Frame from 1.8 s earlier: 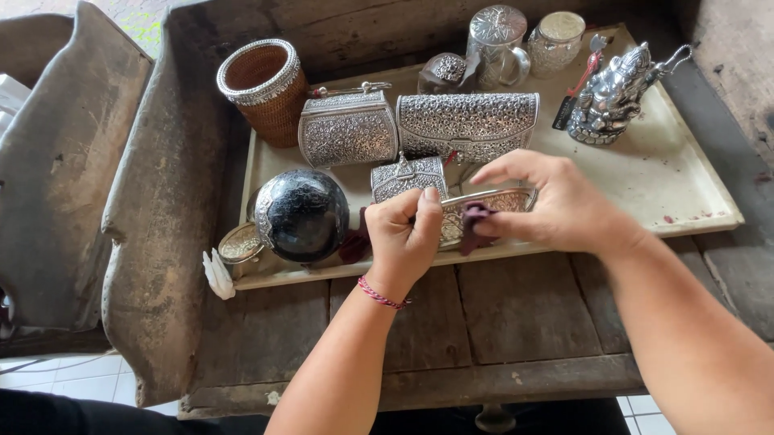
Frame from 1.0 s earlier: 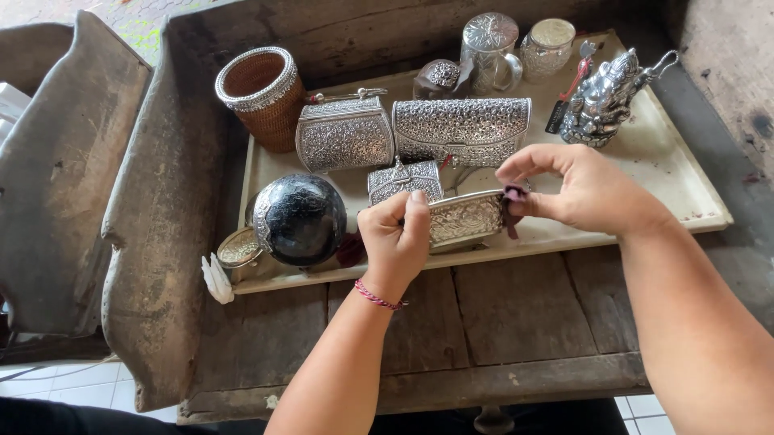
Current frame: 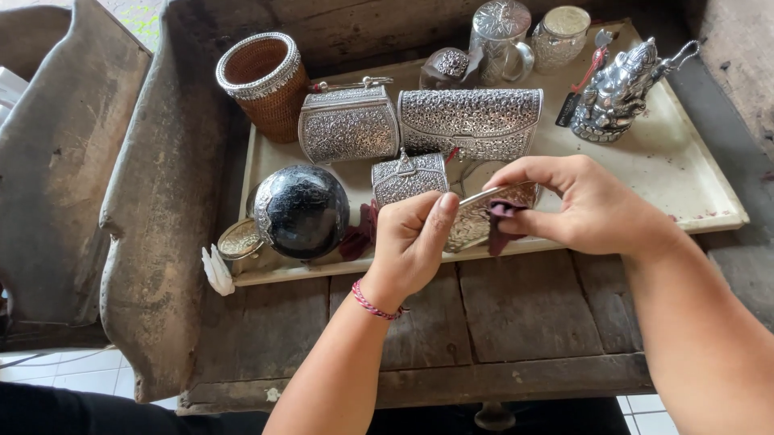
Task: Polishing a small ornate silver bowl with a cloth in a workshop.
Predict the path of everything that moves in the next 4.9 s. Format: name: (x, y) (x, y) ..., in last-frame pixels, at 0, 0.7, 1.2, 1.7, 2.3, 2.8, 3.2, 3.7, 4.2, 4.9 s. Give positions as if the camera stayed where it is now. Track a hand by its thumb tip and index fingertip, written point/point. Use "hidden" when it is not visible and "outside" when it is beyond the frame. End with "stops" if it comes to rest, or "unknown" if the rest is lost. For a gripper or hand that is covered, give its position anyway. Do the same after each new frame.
small ornate silver bowl: (476, 217) (470, 224) (467, 215) (464, 218) (462, 218) (458, 212) (453, 209) (456, 209) stops
maroon polishing cloth: (501, 225) (504, 207) (508, 202) (513, 207) (511, 205) (505, 196) (489, 215) (490, 194) (503, 201) (480, 209)
left hand: (451, 200)/(433, 238) (448, 199)/(430, 236) (431, 184)/(421, 235) (427, 189)/(407, 230) (420, 187)/(396, 225) (428, 182)/(404, 229) (419, 175)/(398, 227) (426, 178)/(406, 226) (430, 183)/(406, 228) (432, 183)/(410, 228)
right hand: (499, 228)/(482, 199) (499, 218)/(494, 196) (494, 220)/(487, 199) (510, 211)/(499, 196) (508, 205)/(498, 212) (502, 195)/(488, 190) (496, 208)/(475, 190) (481, 209)/(489, 162) (496, 208)/(493, 191) (465, 221)/(468, 186)

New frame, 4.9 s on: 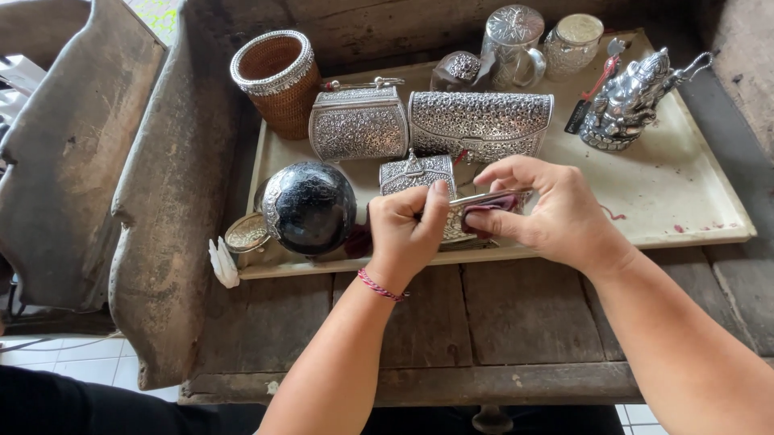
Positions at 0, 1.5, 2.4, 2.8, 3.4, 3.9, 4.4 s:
small ornate silver bowl: (466, 215) (465, 222) (469, 222) (471, 228) (480, 229) (477, 213) (475, 210)
maroon polishing cloth: (486, 211) (488, 221) (519, 216) (503, 225) (521, 219) stops
left hand: (440, 184)/(416, 228) (445, 186)/(426, 234) (438, 188)/(410, 230) (449, 193)/(420, 235) (459, 193)/(427, 236) (451, 186)/(427, 228) (448, 180)/(425, 226)
right hand: (471, 223)/(475, 188) (467, 232)/(468, 188) (518, 220)/(505, 177) (504, 231)/(492, 175) (516, 224)/(508, 167) (512, 221)/(508, 164) (512, 219)/(513, 159)

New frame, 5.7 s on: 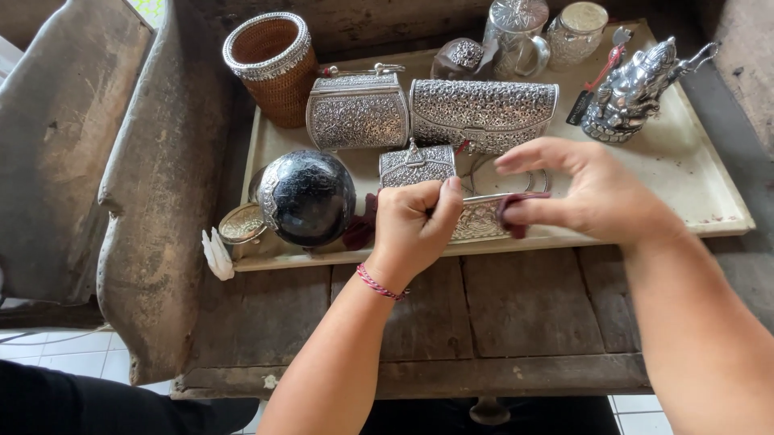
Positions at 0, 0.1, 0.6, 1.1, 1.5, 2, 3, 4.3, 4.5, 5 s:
small ornate silver bowl: (480, 217) (483, 218) (482, 219) (485, 221) (474, 202) (471, 219) (471, 223) (472, 215) (471, 214) (480, 208)
maroon polishing cloth: (514, 213) (533, 211) (539, 214) (540, 215) (529, 193) (518, 215) (501, 224) (531, 202) (512, 213) (501, 224)
left hand: (454, 182)/(425, 224) (451, 182)/(424, 226) (450, 185)/(425, 228) (449, 186)/(420, 228) (425, 166)/(413, 208) (440, 178)/(417, 228) (453, 186)/(431, 233) (432, 176)/(415, 226) (431, 177)/(424, 227) (438, 178)/(427, 229)
right hand: (507, 219)/(499, 168) (528, 216)/(515, 166) (532, 222)/(514, 169) (533, 220)/(523, 207) (529, 192)/(518, 192) (512, 223)/(501, 213) (479, 238)/(473, 194) (517, 211)/(512, 175) (493, 225)/(487, 183) (475, 238)/(475, 184)

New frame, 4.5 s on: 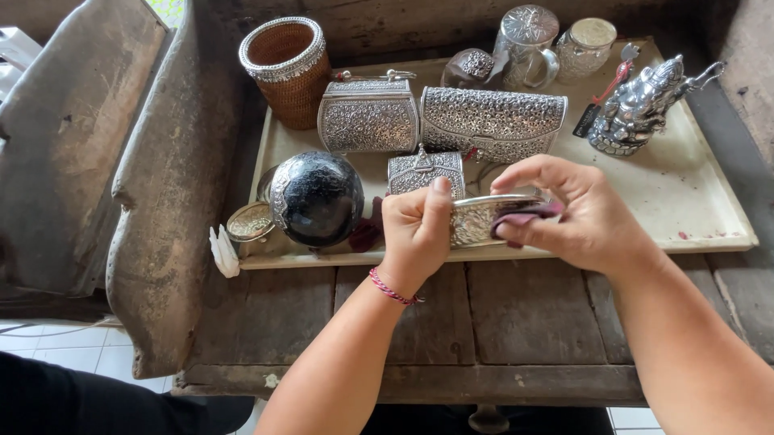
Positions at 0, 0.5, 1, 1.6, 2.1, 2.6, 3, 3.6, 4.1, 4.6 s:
maroon polishing cloth: (520, 220) (509, 230) (509, 227) (515, 231) (509, 230) (516, 222) (534, 215) (515, 237) (516, 224) (515, 229)
left hand: (441, 182)/(432, 231) (449, 183)/(435, 233) (461, 192)/(442, 238) (465, 193)/(441, 240) (438, 177)/(428, 232) (432, 182)/(418, 228) (422, 179)/(410, 223) (479, 205)/(443, 244) (445, 191)/(426, 234) (439, 192)/(423, 230)
right hand: (501, 231)/(495, 190) (483, 244)/(484, 190) (487, 238)/(484, 203) (499, 241)/(488, 205) (487, 248)/(484, 209) (507, 232)/(517, 219) (516, 229)/(513, 222) (479, 246)/(502, 253) (500, 234)/(498, 180) (495, 247)/(484, 182)

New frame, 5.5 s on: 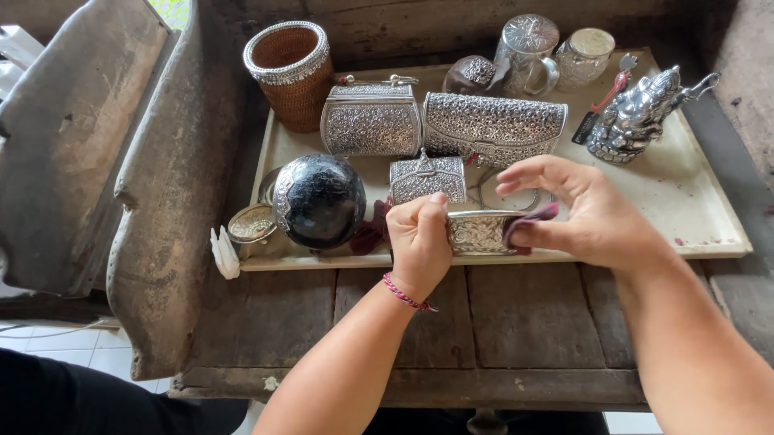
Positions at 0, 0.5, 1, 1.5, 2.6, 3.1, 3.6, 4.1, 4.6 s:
maroon polishing cloth: (525, 225) (528, 217) (527, 230) (536, 222) (534, 215) (531, 212) (526, 221) (535, 210) (536, 204)
left hand: (436, 198)/(420, 235) (421, 198)/(409, 229) (430, 199)/(421, 235) (421, 197)/(416, 230) (457, 185)/(433, 235) (445, 177)/(430, 230) (459, 186)/(425, 231) (453, 185)/(424, 232) (445, 181)/(419, 227)
right hand: (513, 237)/(501, 184) (512, 231)/(502, 186) (515, 251)/(499, 190) (527, 238)/(523, 231) (524, 235)/(519, 214) (510, 233)/(504, 207) (519, 238)/(521, 216) (523, 224)/(530, 199) (525, 225)/(528, 195)

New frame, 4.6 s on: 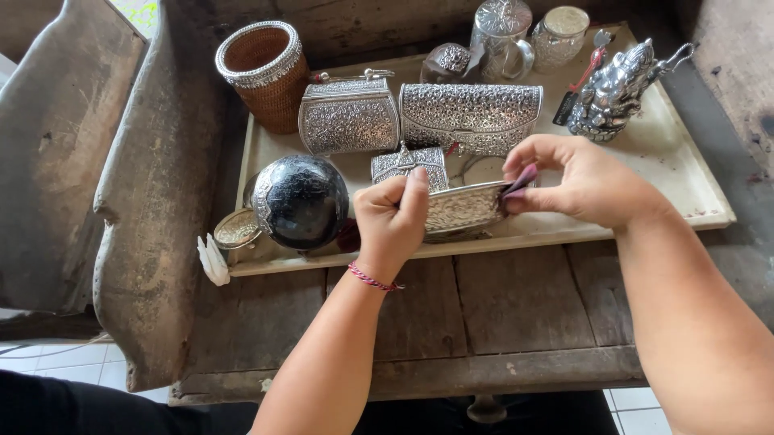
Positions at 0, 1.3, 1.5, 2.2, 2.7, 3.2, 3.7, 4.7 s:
small ornate silver bowl: (458, 208) (459, 220) (464, 216) (459, 208) (462, 210) (467, 218) (478, 224) (459, 200)
maroon polishing cloth: (515, 188) (484, 209) (526, 194) (514, 199) (515, 202) (519, 200) (526, 209) (518, 186)
left hand: (421, 172)/(399, 220) (442, 181)/(423, 231) (430, 179)/(404, 224) (413, 171)/(402, 218) (418, 173)/(404, 219) (435, 184)/(412, 229) (450, 192)/(420, 235) (408, 170)/(393, 215)
right hand: (506, 210)/(507, 180) (467, 230)/(464, 185) (510, 219)/(501, 184) (500, 222)/(495, 190) (501, 225)/(494, 195) (504, 223)/(498, 190) (510, 234)/(495, 191) (507, 206)/(499, 177)

